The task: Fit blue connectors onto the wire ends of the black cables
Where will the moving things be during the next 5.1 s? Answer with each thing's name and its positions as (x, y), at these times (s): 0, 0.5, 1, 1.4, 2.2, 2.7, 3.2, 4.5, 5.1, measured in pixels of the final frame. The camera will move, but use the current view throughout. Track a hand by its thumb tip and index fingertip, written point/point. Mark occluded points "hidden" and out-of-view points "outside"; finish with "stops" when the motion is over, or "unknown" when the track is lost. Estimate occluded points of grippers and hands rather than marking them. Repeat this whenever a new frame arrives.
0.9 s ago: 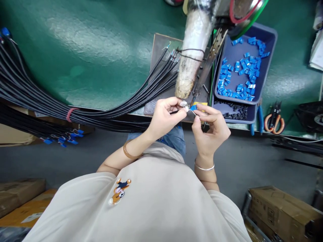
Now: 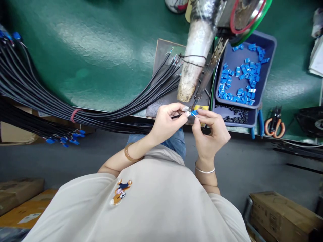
black cable: (176, 116) (175, 116) (176, 117) (175, 117) (173, 146) (172, 149) hidden hidden hidden
blue connector: (194, 113) (194, 112) (194, 113) (194, 114) (183, 148) (181, 153) hidden hidden hidden
black cable: hidden hidden hidden hidden hidden hidden hidden (152, 95) (169, 141)
thin silver solder wire: hidden hidden hidden hidden (224, 135) (221, 91) (232, 82) hidden hidden
left hand: (188, 115)/(189, 115) (188, 114)/(188, 113) (189, 114)/(188, 115) (189, 116)/(187, 116) (180, 148)/(182, 152) (178, 151)/(181, 153) (166, 115)/(166, 116) (163, 94)/(161, 94) (186, 154)/(181, 144)
right hand: (195, 120)/(197, 122) (195, 119)/(196, 121) (195, 119)/(195, 121) (194, 121)/(196, 123) (239, 125)/(241, 130) (201, 123)/(201, 127) (225, 114)/(225, 114) (204, 87)/(201, 90) (194, 89)/(195, 89)

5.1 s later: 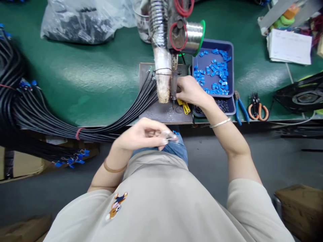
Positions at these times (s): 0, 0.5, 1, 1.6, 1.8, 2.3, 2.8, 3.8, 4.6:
black cable: (154, 135) (163, 124) (163, 126) (109, 151) (133, 160) (152, 129) (159, 122) (162, 124) (164, 126)
thin silver solder wire: hidden (192, 95) (190, 92) (207, 103) (213, 88) hidden hidden (184, 85) (183, 85)
left hand: (169, 142)/(167, 137) (176, 124)/(172, 121) (176, 126)/(173, 127) (151, 167)/(148, 184) (146, 147)/(143, 152) (165, 126)/(161, 127) (171, 119)/(170, 122) (175, 123)/(172, 123) (174, 124)/(173, 125)
right hand: (175, 93)/(175, 93) (185, 120)/(185, 119) (180, 118)/(178, 117) (204, 122)/(204, 116) (220, 107)/(223, 109) (213, 88)/(214, 88) (219, 83)/(219, 83) (177, 120)/(175, 120) (177, 121)/(176, 122)

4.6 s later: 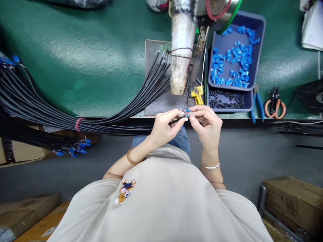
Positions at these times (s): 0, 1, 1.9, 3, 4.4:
black cable: (174, 121) (170, 119) (172, 113) (173, 108) (174, 110)
blue connector: (188, 111) (196, 110) (190, 108) (190, 102) (189, 104)
thin silver solder wire: (203, 73) (202, 85) (203, 87) (203, 81) hidden
left hand: (186, 119)/(184, 120) (187, 115)/(182, 119) (184, 112)/(181, 116) (185, 105)/(185, 108) (183, 106)/(185, 109)
right hand: (190, 116)/(189, 118) (202, 117)/(199, 114) (195, 116)/(194, 117) (191, 111)/(190, 115) (190, 112)/(190, 115)

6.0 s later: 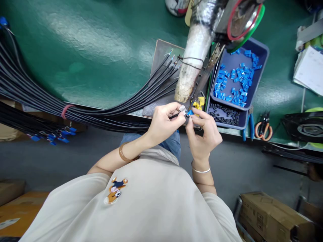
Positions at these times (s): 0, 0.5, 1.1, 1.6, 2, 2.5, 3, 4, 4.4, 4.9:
blue connector: (190, 113) (190, 113) (190, 113) (190, 113) (190, 112) (190, 113) (191, 113) (191, 113) (190, 114) (192, 119)
left hand: (182, 114)/(182, 117) (183, 115)/(183, 117) (185, 116)/(183, 118) (182, 115)/(181, 119) (182, 114)/(182, 117) (182, 113)/(181, 117) (182, 114)/(182, 117) (184, 115)/(183, 117) (182, 117)/(179, 120) (183, 122)/(178, 122)
right hand: (190, 120)/(190, 122) (190, 120)/(189, 121) (190, 119)/(190, 120) (190, 120)/(190, 120) (190, 119)/(189, 119) (189, 119)/(190, 121) (190, 119)/(191, 121) (189, 118)/(189, 118) (189, 121)/(189, 123) (200, 118)/(201, 121)

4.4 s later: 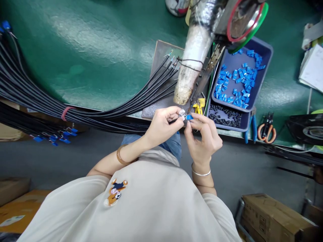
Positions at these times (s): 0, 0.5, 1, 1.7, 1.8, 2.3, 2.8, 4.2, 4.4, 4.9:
black cable: (173, 121) (169, 123) (171, 125) (169, 123) (169, 123) (169, 125) (169, 125) (166, 123) (167, 122) (170, 123)
blue connector: (189, 117) (191, 122) (194, 125) (187, 126) (184, 127) (183, 127) hidden (186, 129) stops
left hand: (182, 119)/(179, 123) (183, 124)/(178, 124) (182, 127)/(184, 128) (182, 129)/(178, 124) (182, 130)/(178, 125) (180, 131)/(177, 126) (181, 128)/(178, 129) (181, 126)/(175, 126) (183, 126)/(178, 125) (184, 125)/(178, 125)
right hand: (188, 124)/(188, 126) (200, 121)/(201, 124) (199, 118)/(201, 122) (193, 130)/(192, 127) (188, 130)/(186, 127) (186, 129)/(185, 127) (185, 128)/(186, 131) (187, 119)/(186, 120) (200, 121)/(199, 121) (188, 126)/(187, 122)

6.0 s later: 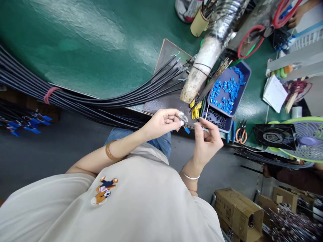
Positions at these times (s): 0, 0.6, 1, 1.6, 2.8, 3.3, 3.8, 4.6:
black cable: (172, 121) (172, 123) (172, 121) (173, 121) (172, 117) (174, 116) stops
blue connector: (187, 130) (188, 128) (187, 127) hidden (190, 119) (189, 114) stops
left hand: (182, 126)/(181, 124) (185, 129)/(180, 127) (184, 126)/(179, 123) (185, 126)/(179, 123) (186, 121)/(181, 118) (187, 116)/(181, 116) stops
right hand: (194, 124)/(197, 119) (193, 122)/(188, 133) (190, 124)/(188, 123) (187, 126)/(185, 129) (193, 128)/(194, 127) (189, 121)/(189, 122) (189, 119)/(190, 119) (189, 117)/(191, 118)

